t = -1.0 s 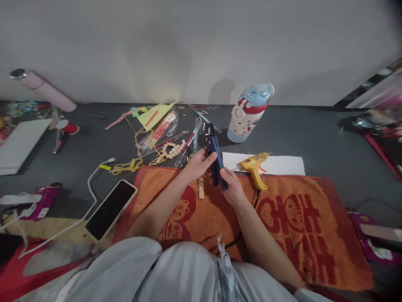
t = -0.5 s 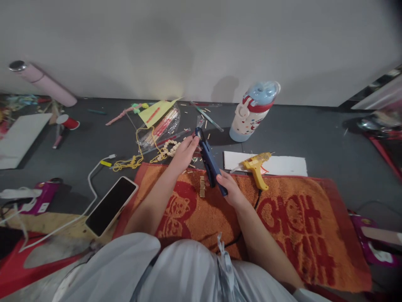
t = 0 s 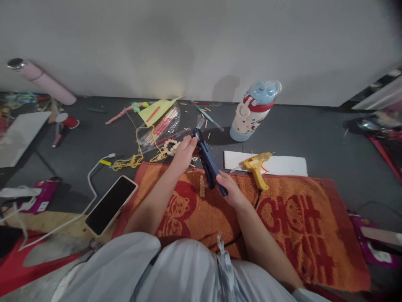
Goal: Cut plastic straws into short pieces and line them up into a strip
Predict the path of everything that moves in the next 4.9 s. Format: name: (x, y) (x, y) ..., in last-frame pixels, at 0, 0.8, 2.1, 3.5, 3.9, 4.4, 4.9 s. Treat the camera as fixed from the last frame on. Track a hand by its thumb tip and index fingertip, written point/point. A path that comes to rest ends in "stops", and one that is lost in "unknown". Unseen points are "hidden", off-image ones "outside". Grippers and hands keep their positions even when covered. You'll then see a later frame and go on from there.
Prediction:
short cream straw piece: (194, 137) (194, 136) hidden hidden (205, 134) stops
left hand: (199, 135)/(199, 142) (199, 135)/(200, 142) (195, 138)/(191, 150) (193, 139)/(191, 150) (215, 150)/(210, 157) (221, 157)/(216, 160) (220, 157)/(215, 159)
right hand: (216, 175)/(208, 182) (213, 176)/(205, 178) (215, 177)/(207, 178) (212, 177)/(203, 173) (216, 171)/(210, 173) (214, 170)/(212, 176) (214, 169)/(213, 176)

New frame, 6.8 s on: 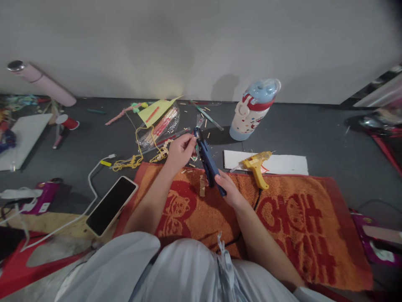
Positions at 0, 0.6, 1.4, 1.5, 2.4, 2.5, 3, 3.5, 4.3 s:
short cream straw piece: (194, 136) (194, 135) hidden hidden hidden hidden (195, 135) (204, 134) (192, 137)
left hand: (197, 138)/(195, 145) (194, 142)/(193, 147) (194, 141)/(191, 148) (194, 141)/(191, 148) (194, 142)/(191, 149) (194, 142)/(191, 149) (199, 136)/(196, 148) (222, 160)/(215, 158) (195, 138)/(194, 148)
right hand: (215, 176)/(209, 182) (215, 176)/(208, 181) (213, 175)/(207, 180) (212, 175)/(205, 178) (212, 175)/(203, 173) (212, 175)/(203, 172) (213, 173)/(208, 176) (217, 170)/(210, 173) (212, 175)/(204, 171)

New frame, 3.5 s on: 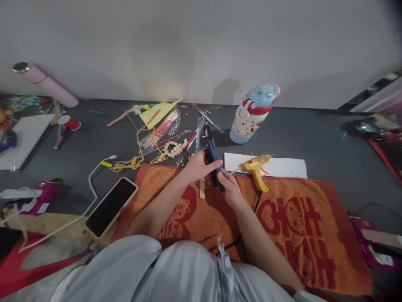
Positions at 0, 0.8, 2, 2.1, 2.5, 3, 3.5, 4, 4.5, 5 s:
short cream straw piece: (205, 137) (193, 139) (197, 141) (197, 141) (196, 141) (206, 137) (207, 138) (206, 139) (206, 139) (196, 138)
left hand: (222, 162)/(215, 160) (196, 140)/(195, 150) stops

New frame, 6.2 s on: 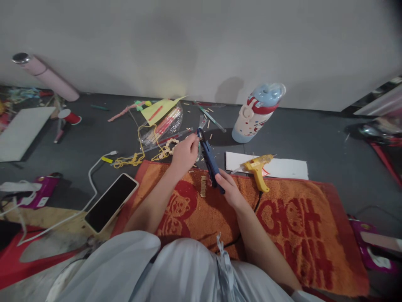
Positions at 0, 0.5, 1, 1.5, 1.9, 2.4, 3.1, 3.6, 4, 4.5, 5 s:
dark blue cutting pliers: (210, 159) (210, 159) (210, 159) (210, 159) (217, 156) stops
left hand: (198, 139)/(198, 148) (199, 140)/(197, 148) (198, 141)/(197, 148) (200, 139)/(199, 147) (225, 162)/(218, 158) (224, 161)/(217, 161) (174, 164)/(178, 163) (177, 167)/(180, 166) (203, 200)/(204, 197) (204, 203)/(200, 200) (202, 199)/(201, 199)
right hand: (216, 174)/(212, 180) (215, 175)/(207, 172) (214, 175)/(207, 173) (215, 173)/(211, 175) (219, 169)/(215, 173) (218, 168)/(216, 172) (224, 165)/(218, 167) (223, 164)/(217, 168) (223, 161)/(217, 168) stops

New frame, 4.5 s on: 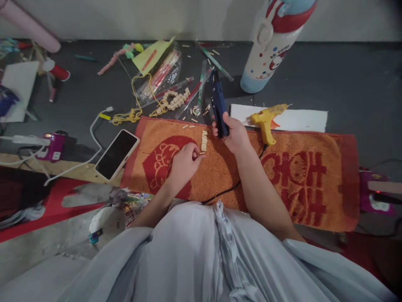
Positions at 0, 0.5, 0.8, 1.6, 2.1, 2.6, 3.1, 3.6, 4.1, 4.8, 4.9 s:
dark blue cutting pliers: (219, 104) (218, 102) (218, 101) (217, 101) (217, 101) (217, 101) (216, 104) (212, 108) stops
left hand: (202, 157)/(198, 154) (200, 153)/(199, 154) (204, 155)/(197, 157) (204, 153)/(196, 155) (203, 154)/(199, 154) (200, 151)/(197, 153) (191, 146)/(193, 153) (177, 152)/(180, 159) (161, 145)/(166, 152) (168, 98)/(165, 107) (165, 91)/(162, 99)
right hand: (223, 109)/(217, 119) (222, 108)/(217, 118) (221, 107)/(217, 118) (221, 106)/(217, 119) (221, 107)/(216, 118) (222, 107)/(215, 117) (220, 108)/(214, 118) (217, 111)/(210, 119) (214, 114)/(208, 120) stops

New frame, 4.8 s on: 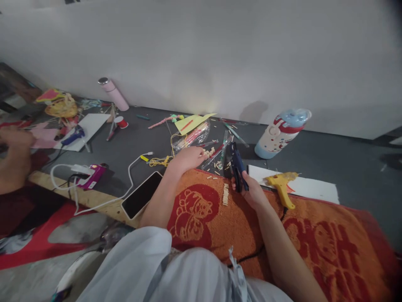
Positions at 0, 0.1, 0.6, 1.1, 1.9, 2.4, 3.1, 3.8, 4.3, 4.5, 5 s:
dark blue cutting pliers: (238, 167) (239, 166) (242, 167) (254, 164) (252, 163) (251, 161) (249, 162) (242, 166) stops
short cream straw piece: hidden hidden hidden hidden (235, 146) (237, 143) (240, 135) (234, 138) (234, 144) stops
left hand: (207, 155)/(202, 160) (205, 150)/(200, 154) (194, 147)/(189, 150) (197, 147)/(191, 150) (233, 149)/(232, 149) (234, 146)/(233, 147) (237, 137)/(236, 137) (231, 139)/(231, 137) (232, 144)/(235, 143) stops
right hand: (243, 171)/(235, 176) (243, 171)/(235, 176) (244, 172)/(236, 176) (255, 173)/(246, 171) (252, 171)/(243, 173) (251, 170)/(241, 175) (250, 172)/(240, 177) (248, 185)/(235, 185) stops

